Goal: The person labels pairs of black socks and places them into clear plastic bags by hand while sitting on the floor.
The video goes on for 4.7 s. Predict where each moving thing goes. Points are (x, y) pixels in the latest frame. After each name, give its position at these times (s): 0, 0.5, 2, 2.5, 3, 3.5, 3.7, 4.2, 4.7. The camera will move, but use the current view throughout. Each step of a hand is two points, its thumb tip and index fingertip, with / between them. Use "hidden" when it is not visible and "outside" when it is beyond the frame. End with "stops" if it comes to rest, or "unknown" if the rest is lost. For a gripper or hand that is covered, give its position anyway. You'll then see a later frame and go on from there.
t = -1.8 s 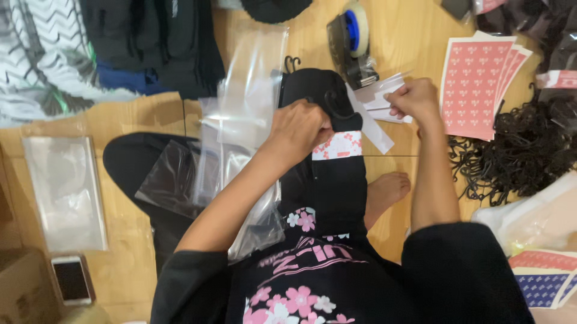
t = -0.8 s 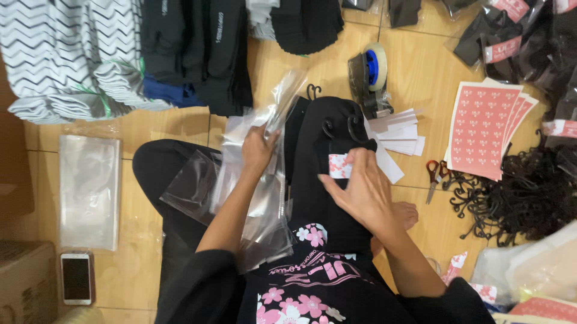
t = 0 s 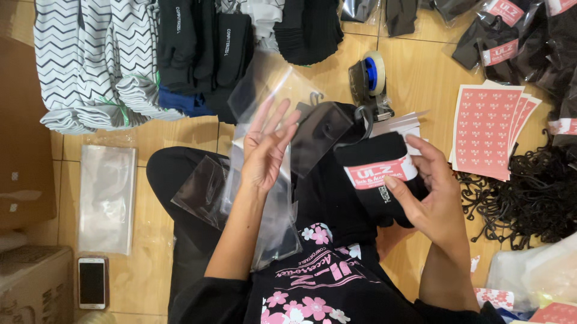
black sock pair with hook: (383, 180) (383, 185) (324, 116) (371, 147) (361, 190) (370, 187) (369, 196) (347, 105) (378, 118)
clear plastic bag: (288, 117) (305, 115) (311, 105) (368, 133) (359, 176) (366, 182) (364, 188) (338, 107) (385, 114)
pink floral paper label: (380, 172) (374, 176) (304, 88) (367, 131) (357, 175) (366, 180) (362, 189) (308, 113) hidden
left hand: (283, 135)/(271, 99) (302, 128)/(280, 93) (355, 140)/(345, 129) (386, 193)/(383, 171) (349, 126)/(345, 109) (346, 145)/(339, 131) (341, 158)/(336, 145) (256, 127)/(256, 123) (343, 122)/(320, 40)
right hand: (391, 179)/(411, 138) (379, 181)/(392, 137) (354, 160)/(363, 120) (394, 86)/(396, 71) (344, 127)/(342, 115) (349, 133)/(356, 129) (338, 147)/(343, 141) (384, 150)/(396, 111) (425, 101)/(425, 100)

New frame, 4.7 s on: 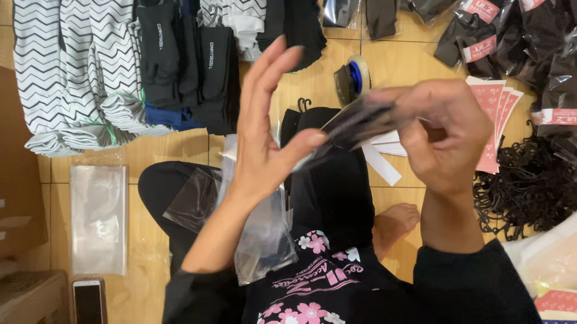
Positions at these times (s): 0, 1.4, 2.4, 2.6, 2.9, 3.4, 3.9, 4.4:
black sock pair with hook: (356, 128) (337, 130) (388, 108) hidden hidden hidden hidden hidden
black sock pair with hook: (341, 193) (341, 193) (341, 193) (341, 193) (341, 177) (345, 195) stops
clear plastic bag: (361, 126) (338, 138) (388, 108) hidden hidden hidden hidden hidden
pink floral paper label: hidden (339, 107) (400, 95) hidden hidden hidden hidden hidden
pink floral paper label: hidden hidden hidden hidden (386, 130) (373, 91) (309, 170) (333, 169)
left hand: (320, 136)/(293, 56) (316, 171)/(309, 178) (328, 149)/(307, 107) (333, 165)/(306, 128) (335, 166)/(319, 140) (326, 165)/(324, 155) (303, 170)/(304, 154) (329, 160)/(327, 159)
right hand: (401, 108)/(401, 107) (370, 132)/(371, 134) (400, 118)/(408, 110) (453, 22)/(456, 8) (395, 131)/(393, 129) (403, 116)/(406, 109) (378, 163)/(372, 150) (376, 189)/(367, 158)

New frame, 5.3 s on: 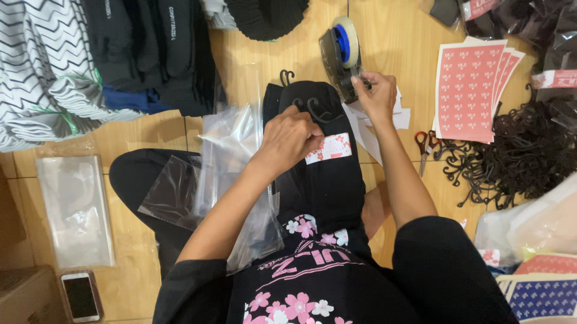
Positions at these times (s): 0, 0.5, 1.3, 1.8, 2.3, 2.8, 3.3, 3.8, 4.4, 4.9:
black sock pair with hook: (334, 169) (335, 172) (330, 172) (386, 159) (356, 174) (349, 172) (353, 165) (353, 152) (343, 149) (341, 162)
clear plastic bag: (233, 135) (233, 135) (238, 140) (264, 111) (290, 106) (283, 109) (296, 106) (285, 102) (295, 101) (289, 98)
pink floral paper label: (328, 148) (329, 149) (320, 147) (376, 138) (346, 169) (336, 165) (337, 159) (340, 143) (334, 150) (317, 131)
left hand: (318, 140)/(314, 140) (319, 139)/(316, 141) (238, 133)/(194, 112) (255, 117)/(243, 89) (292, 126)/(266, 87) (305, 143)/(278, 87) (318, 162)/(315, 108) (318, 134)/(295, 85) (318, 136)/(318, 102) (316, 115)/(244, 93)
right hand: (352, 80)/(362, 75) (368, 102)/(370, 103) (305, 170)/(336, 142) (400, 147)/(404, 109) (365, 169)/(365, 124) (352, 157)/(350, 108) (354, 150)/(351, 105) (356, 140)/(358, 94) (347, 156)/(348, 109) (335, 142)/(341, 155)

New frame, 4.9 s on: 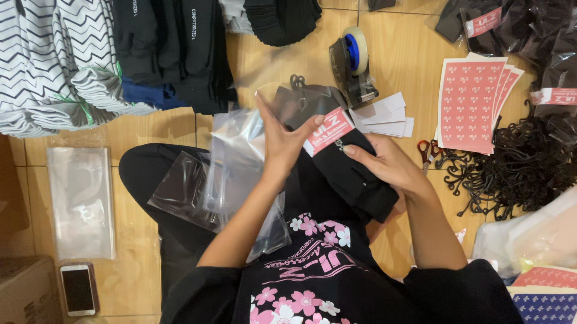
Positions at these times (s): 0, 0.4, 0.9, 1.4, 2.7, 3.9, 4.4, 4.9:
black sock pair with hook: (347, 164) (331, 160) (336, 158) (331, 151) (318, 145) (340, 158) (344, 171) (341, 181)
clear plastic bag: (302, 99) (312, 105) (310, 106) (307, 104) (295, 102) (338, 149) (341, 157) (335, 169)
pink floral paper label: (326, 131) (332, 123) (331, 124) (332, 125) (302, 115) (335, 136) (342, 158) (342, 190)
left hand: (326, 117)/(257, 94) (318, 129)/(333, 113) (323, 138)/(326, 126) (326, 138)/(324, 130) (327, 150)/(314, 151) (347, 113)/(346, 84) (321, 132)/(313, 99) (317, 162)/(310, 153)
right hand: (343, 143)/(349, 155) (346, 165)/(349, 153) (350, 177)/(348, 171) (341, 189)/(346, 189) (334, 159)/(363, 117) (341, 105)/(339, 97) (345, 115)/(343, 110) (321, 158)/(328, 155)

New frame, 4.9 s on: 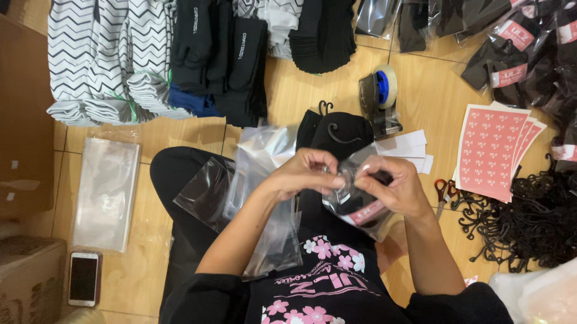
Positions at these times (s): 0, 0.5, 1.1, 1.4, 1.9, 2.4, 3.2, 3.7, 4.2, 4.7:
black sock pair with hook: (365, 205) (352, 168) (365, 132) (352, 164) (349, 122) (361, 133) (369, 140) hidden hidden hidden
black sock pair with hook: (335, 157) (335, 157) (335, 157) (335, 157) (335, 157) (335, 157) (335, 157) (335, 157) (350, 190) (349, 196)
clear plastic bag: (361, 193) (347, 164) (380, 123) (356, 155) (348, 126) (360, 141) (367, 148) hidden hidden hidden
pink floral paper label: (365, 214) (351, 173) (316, 151) (338, 195) (352, 97) (366, 110) (376, 117) hidden hidden hidden
pink floral paper label: hidden hidden (405, 191) (405, 191) (405, 191) (405, 191) (405, 191) (405, 191) (390, 184) (417, 135)
left hand: (344, 185)/(337, 174) (302, 146)/(307, 146) (275, 147)/(278, 137) (357, 132)/(351, 109) (325, 157)/(320, 164) (335, 163)/(327, 170) (346, 161)/(337, 167) (338, 157)/(316, 122) (340, 159)/(335, 148) (339, 164)/(337, 152)
right hand: (349, 181)/(356, 179) (394, 155)/(391, 131) (411, 133)/(430, 104) (416, 134)/(398, 116) (366, 171)/(370, 176) (388, 131)/(390, 133) (380, 163)/(391, 152) (499, 60)/(509, 53) (395, 183)/(398, 179) (413, 147)/(420, 144)

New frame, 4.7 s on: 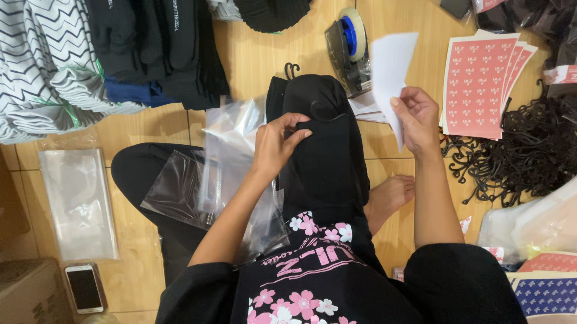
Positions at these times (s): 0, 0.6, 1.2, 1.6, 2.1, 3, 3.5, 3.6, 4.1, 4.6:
black sock pair with hook: (325, 167) (323, 159) (326, 159) (326, 159) (333, 159) (333, 157) (333, 156) (333, 157) (350, 148) (364, 140)
clear plastic bag: (233, 144) (233, 144) (233, 144) (233, 144) (233, 144) (233, 144) (233, 144) (233, 144) (232, 124) (262, 97)
pink floral paper label: (390, 86) (366, 118) (360, 126) (296, 144) (328, 134) (328, 132) (327, 130) (327, 131) (346, 121) (356, 128)
left hand: (309, 134)/(306, 120) (308, 124)/(305, 111) (294, 113)/(299, 95) (294, 128)/(304, 128) (320, 120)/(314, 126) (320, 122)/(315, 124) (315, 118)/(317, 114) (282, 120)/(277, 107) (225, 141)/(211, 134) (270, 115)/(236, 68)
right hand: (390, 98)/(397, 93) (381, 117)/(378, 112) (348, 117)/(344, 111) (360, 133)/(355, 118) (338, 124)/(337, 121) (363, 100)/(365, 101) (358, 133)/(367, 125) (355, 138)/(360, 124) (351, 141)/(355, 114) (366, 136)/(375, 105)

